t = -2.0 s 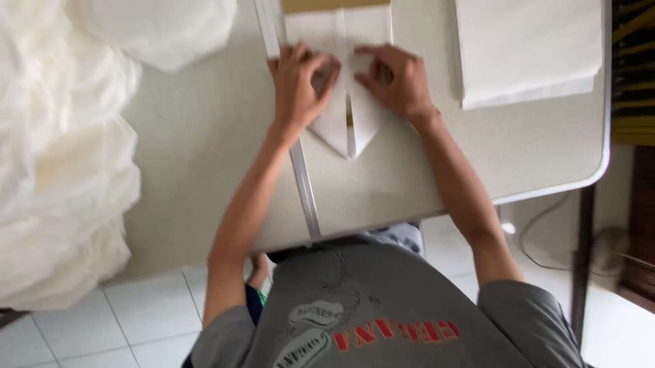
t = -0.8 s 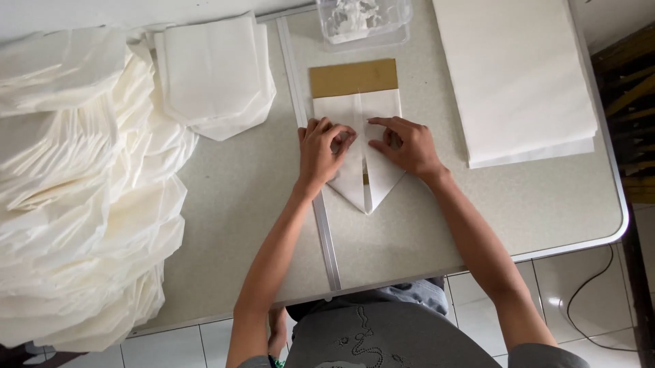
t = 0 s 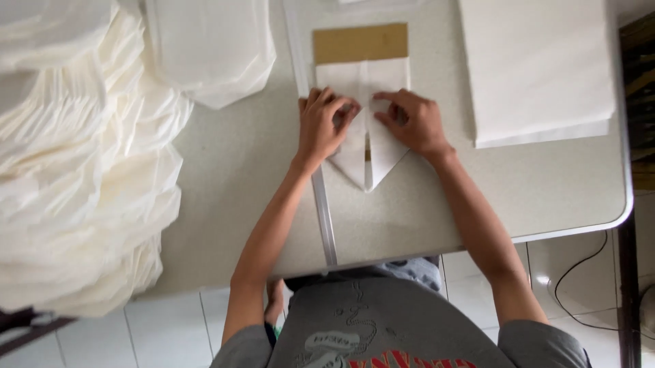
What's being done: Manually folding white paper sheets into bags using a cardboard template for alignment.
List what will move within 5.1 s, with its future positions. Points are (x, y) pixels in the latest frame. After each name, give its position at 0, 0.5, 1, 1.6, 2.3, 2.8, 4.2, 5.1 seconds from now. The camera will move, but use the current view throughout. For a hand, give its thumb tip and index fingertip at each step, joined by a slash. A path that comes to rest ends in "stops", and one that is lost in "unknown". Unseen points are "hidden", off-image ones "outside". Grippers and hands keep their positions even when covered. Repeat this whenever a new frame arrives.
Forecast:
left hand: (357, 108)/(353, 109) (358, 107)/(356, 104) (356, 107)/(356, 106) (357, 105)/(353, 106) (359, 110)/(358, 101) (357, 111)/(357, 104) (359, 104)/(356, 104) (349, 122)/(354, 113)

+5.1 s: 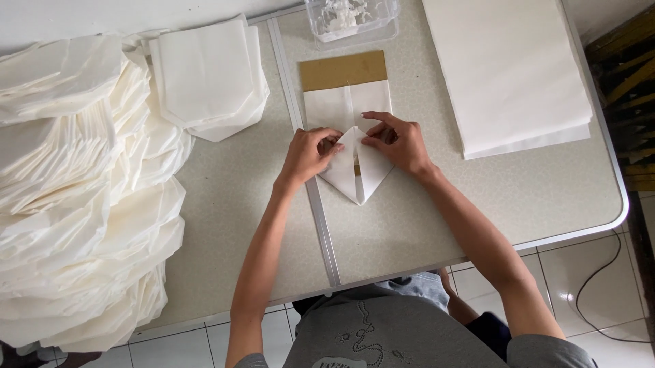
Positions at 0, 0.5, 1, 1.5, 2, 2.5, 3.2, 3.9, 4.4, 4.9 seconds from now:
left hand: (340, 147)/(343, 138) (344, 148)/(346, 136) (348, 143)/(345, 134) (352, 142)/(348, 132) (350, 139)/(347, 126) (347, 148)/(347, 137) (343, 138)/(345, 134) (341, 146)/(340, 139) (341, 140)/(339, 138) (341, 139)/(337, 142)
right hand: (368, 140)/(364, 115) (366, 142)/(364, 118) (367, 137)/(364, 116) (370, 136)/(368, 115) (371, 135)/(372, 112) (370, 144)/(366, 117) (367, 138)/(355, 133) (365, 138)/(350, 137) (348, 47)/(340, 15) (333, 38)/(332, 31)

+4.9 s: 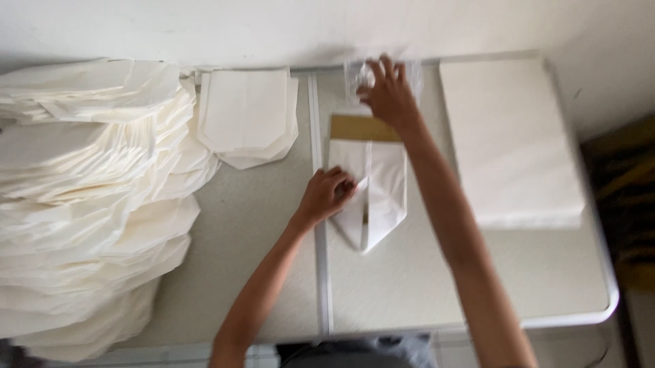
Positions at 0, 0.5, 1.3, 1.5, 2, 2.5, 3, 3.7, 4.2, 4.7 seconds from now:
left hand: (355, 186)/(350, 188) (352, 187)/(351, 185) (354, 188)/(351, 187) (352, 189)/(350, 188) (352, 192)/(348, 190) (358, 200)/(353, 193) (359, 206)/(353, 191) (357, 206)/(353, 189) (357, 203)/(352, 184) (352, 193)/(350, 188)
right hand: (360, 100)/(360, 94) (364, 101)/(352, 82) (370, 198)/(360, 189) (369, 193)/(359, 181) (371, 195)/(361, 182) (369, 203)/(357, 195) (374, 200)/(359, 189) (384, 201)/(376, 185) (377, 199)/(374, 188) (383, 194)/(382, 170)

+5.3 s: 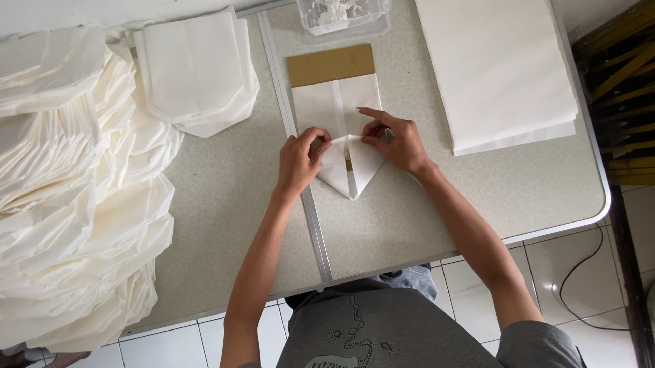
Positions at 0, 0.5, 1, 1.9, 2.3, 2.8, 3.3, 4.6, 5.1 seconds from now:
brown cardboard template: (331, 65) (329, 66) (331, 66) (334, 68) (334, 67) (337, 68) (346, 70) (326, 70) (325, 69)
left hand: (331, 142)/(330, 139) (328, 141)/(331, 133) (339, 158)/(335, 147) (342, 163)/(337, 150) (342, 165)/(334, 129) (342, 167)/(341, 153) (351, 156)/(336, 149) (354, 162)/(337, 153) (349, 155)/(337, 152)
right hand: (364, 140)/(360, 108) (366, 142)/(364, 98) (368, 143)/(358, 111) (365, 150)/(357, 112) (367, 151)/(353, 124) (366, 148)/(354, 119) (355, 152)/(351, 120) (375, 142)/(356, 109) (362, 150)/(358, 111)

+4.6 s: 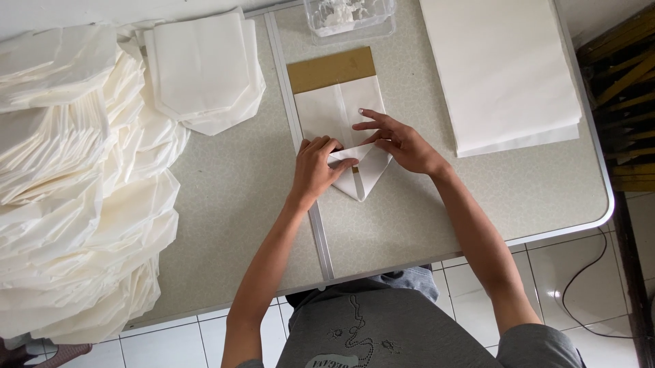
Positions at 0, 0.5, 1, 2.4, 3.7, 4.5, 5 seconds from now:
brown cardboard template: (332, 71) (331, 69) (331, 68) (331, 65) (335, 58) stops
left hand: (358, 162)/(341, 152) (352, 155)/(341, 151) (340, 146)/(346, 140) (355, 153)/(343, 130) (329, 154)/(331, 141) (357, 189)/(333, 139) (336, 163)/(335, 137)
right hand: (379, 142)/(360, 109) (366, 150)/(362, 111) (383, 142)/(367, 105) (364, 142)/(361, 114) (384, 149)/(369, 108) (350, 190)/(357, 114) (359, 181)/(358, 123)

